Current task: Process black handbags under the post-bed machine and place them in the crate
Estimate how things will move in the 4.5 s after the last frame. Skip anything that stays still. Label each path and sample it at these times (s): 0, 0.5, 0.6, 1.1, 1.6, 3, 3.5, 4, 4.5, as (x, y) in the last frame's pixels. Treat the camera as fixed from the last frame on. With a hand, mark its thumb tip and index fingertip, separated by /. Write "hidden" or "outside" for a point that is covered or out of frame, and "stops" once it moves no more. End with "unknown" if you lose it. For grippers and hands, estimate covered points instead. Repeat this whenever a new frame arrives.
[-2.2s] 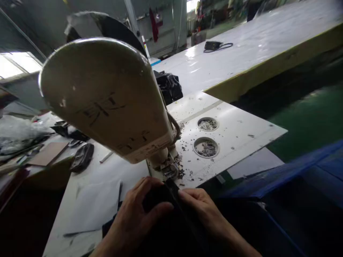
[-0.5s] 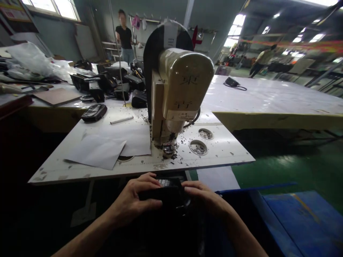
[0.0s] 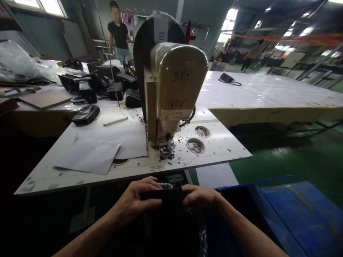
black handbag with plastic-wrapped handle: (171, 220) (165, 209) (166, 207) (164, 196) (160, 175) (158, 162) (158, 162) (160, 160) (161, 160)
left hand: (162, 205)/(165, 195) (154, 181)/(156, 176) (153, 180)/(155, 175) (161, 173)/(164, 159) (166, 155)/(169, 147) (158, 146)/(154, 146) (156, 147)/(155, 146) (159, 146)/(157, 144) (158, 146)/(157, 142)
right hand: (186, 206)/(175, 201) (182, 187)/(173, 186) (181, 185)/(170, 182) (178, 177)/(172, 185) (174, 162)/(168, 170) (171, 152)/(165, 159) (172, 151)/(166, 159) (175, 147)/(167, 154) (174, 149)/(167, 157)

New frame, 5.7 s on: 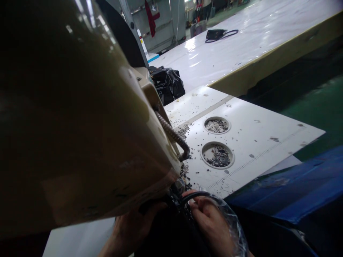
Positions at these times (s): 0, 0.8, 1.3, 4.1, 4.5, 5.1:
black handbag with plastic-wrapped handle: (169, 233) (169, 233) (169, 232) hidden outside hidden

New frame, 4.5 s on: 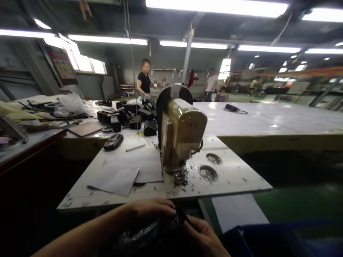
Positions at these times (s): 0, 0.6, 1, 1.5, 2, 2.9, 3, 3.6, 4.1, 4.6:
black handbag with plastic-wrapped handle: (155, 236) (168, 235) (162, 225) (164, 221) (181, 212) (180, 195) (180, 193) (176, 188) (175, 187) (175, 186)
left hand: (178, 216)/(178, 220) (171, 222)/(177, 192) (164, 188)/(170, 187) (165, 197)/(171, 187) (180, 192)/(181, 184) (181, 181)/(178, 179) (181, 178)/(179, 176) (180, 172)/(179, 168) (177, 170)/(176, 167) (176, 169)/(171, 167)
right hand: (183, 220)/(173, 224) (185, 201)/(177, 209) (183, 209)/(177, 220) (183, 207)/(174, 219) (189, 188)/(179, 192) (190, 184)/(179, 193) (189, 181)/(179, 192) (187, 174)/(183, 185) stops

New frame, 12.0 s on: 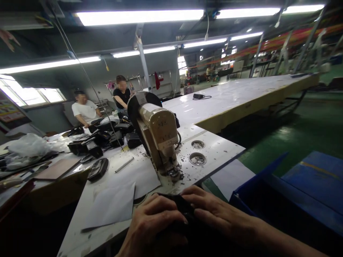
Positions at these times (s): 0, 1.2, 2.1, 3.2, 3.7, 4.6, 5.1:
black handbag with plastic-wrapped handle: (182, 230) (179, 205) (174, 188) (177, 181) (178, 189) (172, 186) (173, 184)
left hand: (186, 234)/(186, 221) (176, 181)/(177, 176) (170, 169)/(173, 166) (173, 173)/(176, 170) (176, 175)/(179, 171) (168, 167)/(171, 161) (169, 167)/(169, 164)
right hand: (194, 211)/(176, 200) (181, 178)/(181, 190) (176, 170)/(180, 180) unknown

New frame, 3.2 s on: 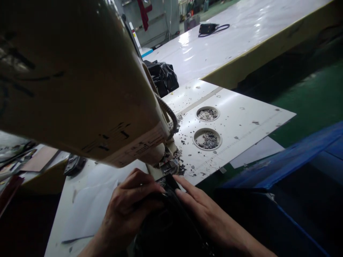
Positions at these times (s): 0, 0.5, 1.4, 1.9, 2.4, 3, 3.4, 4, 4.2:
black handbag with plastic-wrapped handle: (167, 228) (169, 250) (161, 218) (162, 209) (164, 208) (165, 207) (164, 208) (167, 212) outside
left hand: (160, 197)/(165, 195) (165, 207)/(170, 202) (154, 173)/(158, 165) (156, 171)/(157, 166) (155, 170)/(156, 166) (154, 171)/(156, 167) (154, 171)/(156, 167) (155, 171)/(157, 167) (170, 230)/(175, 226)

